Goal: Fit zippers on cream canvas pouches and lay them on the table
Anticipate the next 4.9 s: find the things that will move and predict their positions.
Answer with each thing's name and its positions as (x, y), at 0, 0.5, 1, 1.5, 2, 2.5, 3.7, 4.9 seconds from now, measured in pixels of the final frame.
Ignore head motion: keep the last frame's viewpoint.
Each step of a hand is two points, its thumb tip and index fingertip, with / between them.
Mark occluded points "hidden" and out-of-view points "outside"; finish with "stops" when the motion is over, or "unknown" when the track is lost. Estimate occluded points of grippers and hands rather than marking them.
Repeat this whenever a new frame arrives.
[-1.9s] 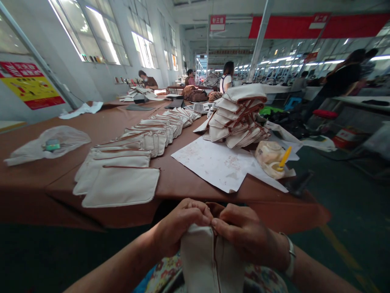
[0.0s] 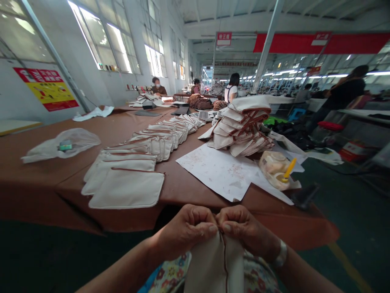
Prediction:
cream canvas pouch with brown zipper: (215, 262) (188, 217) (241, 100) (250, 103) stops
cream canvas pouch with brown zipper: (129, 188) (129, 188) (129, 188) (132, 195) (172, 190) (185, 221) (218, 266) (222, 276)
right hand: (224, 228)/(227, 236) (203, 237)/(204, 221) (241, 106)/(240, 112) (209, 189)/(209, 188) (206, 187)/(207, 184) unknown

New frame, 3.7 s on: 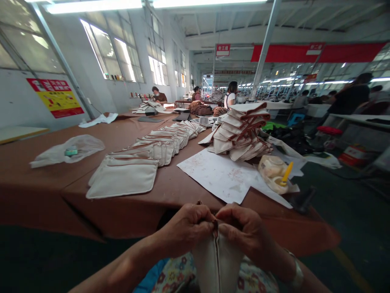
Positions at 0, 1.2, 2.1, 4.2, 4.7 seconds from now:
cream canvas pouch with brown zipper: (218, 260) (223, 269) (227, 262) (237, 248) (232, 262)
left hand: (216, 229)/(214, 235) (228, 239)/(220, 247) (221, 218)/(221, 237) (213, 226)/(221, 232) (227, 222)/(222, 233)
right hand: (221, 226)/(218, 225) (233, 244)/(239, 254) (233, 222)/(236, 230) (233, 237)/(226, 234) (234, 239)/(229, 238)

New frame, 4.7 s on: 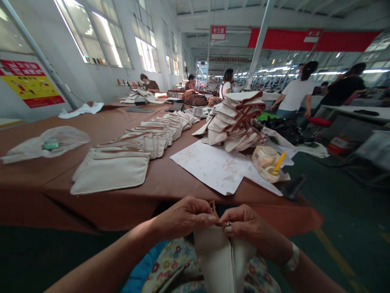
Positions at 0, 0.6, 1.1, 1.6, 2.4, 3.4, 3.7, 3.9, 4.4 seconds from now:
cream canvas pouch with brown zipper: (222, 256) (218, 258) (189, 257) (196, 247) (188, 258) (188, 254) (191, 252) (205, 249) (210, 249)
left hand: (218, 216)/(214, 228) (218, 218)/(215, 224) (211, 229)/(198, 227) (186, 194)/(186, 217) (200, 230)/(200, 228) (207, 236)/(201, 231) (207, 232)/(199, 233) (207, 226)/(202, 228) (208, 218)/(202, 225)
right hand: (225, 232)/(220, 231) (229, 235)/(229, 237) (211, 231)/(204, 201) (211, 227)/(214, 225) (206, 218)/(207, 226) (213, 222)/(205, 218) (217, 215)/(214, 221) (216, 211)/(217, 218) (209, 217)/(213, 220)

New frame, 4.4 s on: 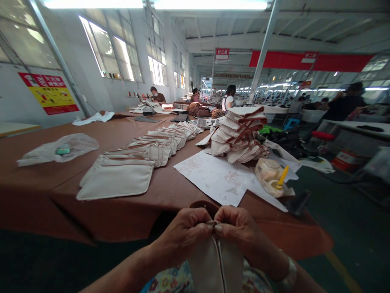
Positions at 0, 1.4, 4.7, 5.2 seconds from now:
cream canvas pouch with brown zipper: (215, 260) (214, 267) (244, 115) (244, 115)
cream canvas pouch with brown zipper: (117, 181) (117, 181) (112, 182) (126, 195)
left hand: (213, 228)/(207, 236) (221, 235)/(211, 243) (145, 185)/(144, 184) unknown
right hand: (214, 227)/(219, 231) (235, 224)/(231, 236) unknown

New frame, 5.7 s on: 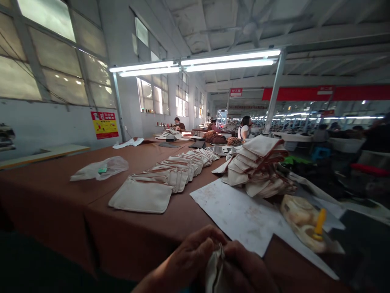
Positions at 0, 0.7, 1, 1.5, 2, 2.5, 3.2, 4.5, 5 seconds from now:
cream canvas pouch with brown zipper: (214, 273) outside outside outside outside outside outside (246, 289) (234, 288)
left hand: (217, 247)/(225, 252) (246, 268)/(237, 280) (257, 282)/(246, 285) (256, 284)/(250, 290) (250, 286)/(248, 292) (255, 291)/outside (261, 292)/outside outside/(205, 292) outside
right hand: (224, 267)/(223, 271) (253, 265)/(257, 283) (262, 267)/(264, 284) (257, 288)/(255, 282) (253, 280)/(254, 284) outside (270, 276)/(256, 282) (274, 282)/outside unknown

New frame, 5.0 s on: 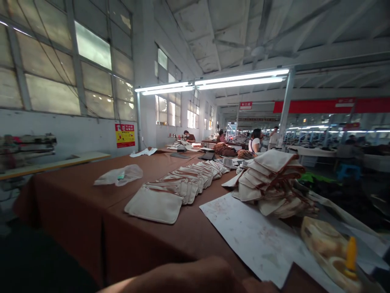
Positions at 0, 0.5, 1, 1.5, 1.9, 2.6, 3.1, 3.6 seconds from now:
left hand: outside (211, 281)/(207, 275) outside/(239, 283) (245, 278)/(243, 288) (242, 279)/(240, 286) (244, 283)/(240, 288) (243, 285)/(244, 290) (241, 285)/outside

